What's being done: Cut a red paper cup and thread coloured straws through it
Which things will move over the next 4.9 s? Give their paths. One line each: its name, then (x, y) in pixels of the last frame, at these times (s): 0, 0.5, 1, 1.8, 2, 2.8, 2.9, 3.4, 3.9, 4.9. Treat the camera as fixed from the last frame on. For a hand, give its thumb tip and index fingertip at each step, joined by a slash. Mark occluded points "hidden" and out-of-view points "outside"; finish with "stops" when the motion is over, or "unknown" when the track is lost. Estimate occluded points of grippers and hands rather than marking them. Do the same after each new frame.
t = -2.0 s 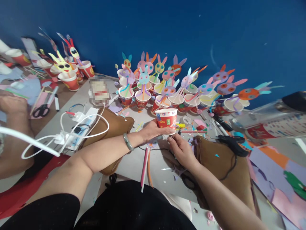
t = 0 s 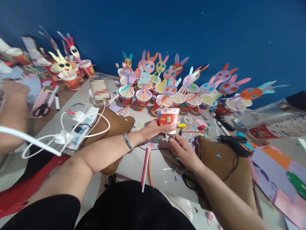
left hand: (176, 128)/(174, 126) (176, 127)/(174, 126) (176, 127)/(174, 126) (177, 126)/(174, 126) (177, 127)/(174, 126) (177, 126)/(174, 126) (177, 126)/(175, 126) (176, 124)/(174, 124) (175, 124)/(174, 124) (171, 118)/(173, 125)

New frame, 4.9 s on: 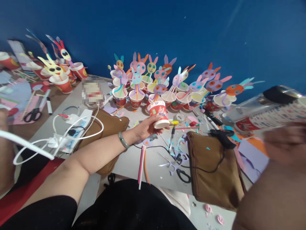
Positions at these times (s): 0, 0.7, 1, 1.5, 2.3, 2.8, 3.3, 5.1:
red paper cup: (159, 114) (165, 122) (167, 126) (167, 125) (163, 132) (165, 137) (165, 134) (161, 138)
small dark scissors: hidden (201, 123) (188, 124) (188, 125) (183, 131) (183, 129) hidden (186, 124)
left hand: (162, 116)/(165, 123) (171, 136)/(168, 119) (172, 136)/(170, 126) (172, 133)/(169, 129) (168, 131)/(168, 121) (169, 130)/(165, 132) (165, 135)/(162, 135) (164, 134)/(161, 133)

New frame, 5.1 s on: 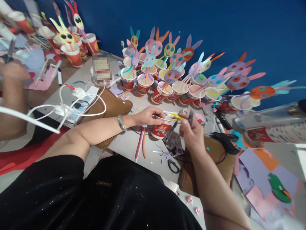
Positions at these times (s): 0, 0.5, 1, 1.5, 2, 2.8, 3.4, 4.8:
red paper cup: (161, 127) (161, 127) (160, 126) (160, 125) (160, 126) (160, 127) (161, 126) (166, 116)
small dark scissors: (191, 118) (180, 123) (171, 128) stops

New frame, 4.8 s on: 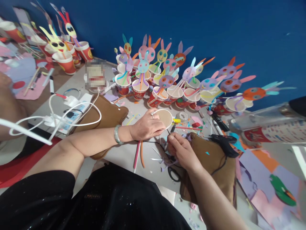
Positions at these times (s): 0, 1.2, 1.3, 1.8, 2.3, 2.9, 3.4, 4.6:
left hand: (164, 129)/(162, 130) (165, 129)/(162, 129) (166, 128)/(163, 129) (166, 122)/(164, 123) (167, 127)/(163, 127) (166, 129)/(164, 129) (166, 131)/(165, 131) (166, 123)/(164, 124)

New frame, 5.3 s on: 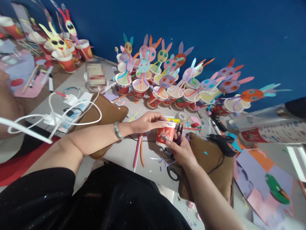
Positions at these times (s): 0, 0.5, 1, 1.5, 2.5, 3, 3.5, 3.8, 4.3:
red paper cup: (165, 133) (166, 131) (168, 129) (178, 127) (166, 123) (166, 126) (167, 130) stops
small dark scissors: (179, 131) (179, 130) (182, 131) (189, 135) (191, 153) (187, 146) (184, 143) (181, 147) (174, 144)
left hand: (170, 125)/(167, 125) (169, 123)/(166, 123) (167, 122)/(167, 120) (166, 125)/(172, 119) (169, 129)/(166, 116) (168, 137)/(167, 118) (168, 143)/(170, 123) (168, 140)/(173, 121) (168, 129)/(169, 130)
right hand: (164, 139)/(167, 137) (164, 138)/(168, 136) (166, 137)/(170, 135) (168, 134)/(180, 128) (175, 140)/(183, 153) (174, 137)/(179, 131) (170, 138)/(169, 135) (169, 140)/(167, 141) (166, 139)/(165, 140)

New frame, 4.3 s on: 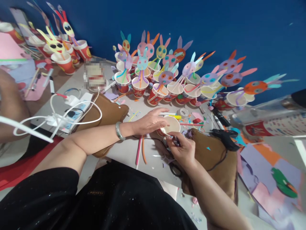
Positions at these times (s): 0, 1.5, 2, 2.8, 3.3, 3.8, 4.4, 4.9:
small dark scissors: (176, 141) (200, 145) (182, 145) (185, 139) (173, 133) (171, 132) stops
left hand: (169, 125)/(170, 127) (167, 136)/(165, 133) (165, 137)/(167, 134) (167, 124)/(164, 123) (170, 125)/(165, 123) (169, 125)/(167, 124) (166, 126)/(170, 124) (167, 125)/(166, 124)
right hand: (167, 136)/(166, 137) (184, 134)/(188, 132) (172, 137)/(172, 134) (177, 138)/(177, 135) (172, 135)/(170, 136) (169, 133)/(167, 138) (169, 131)/(168, 136) (171, 132)/(172, 136)

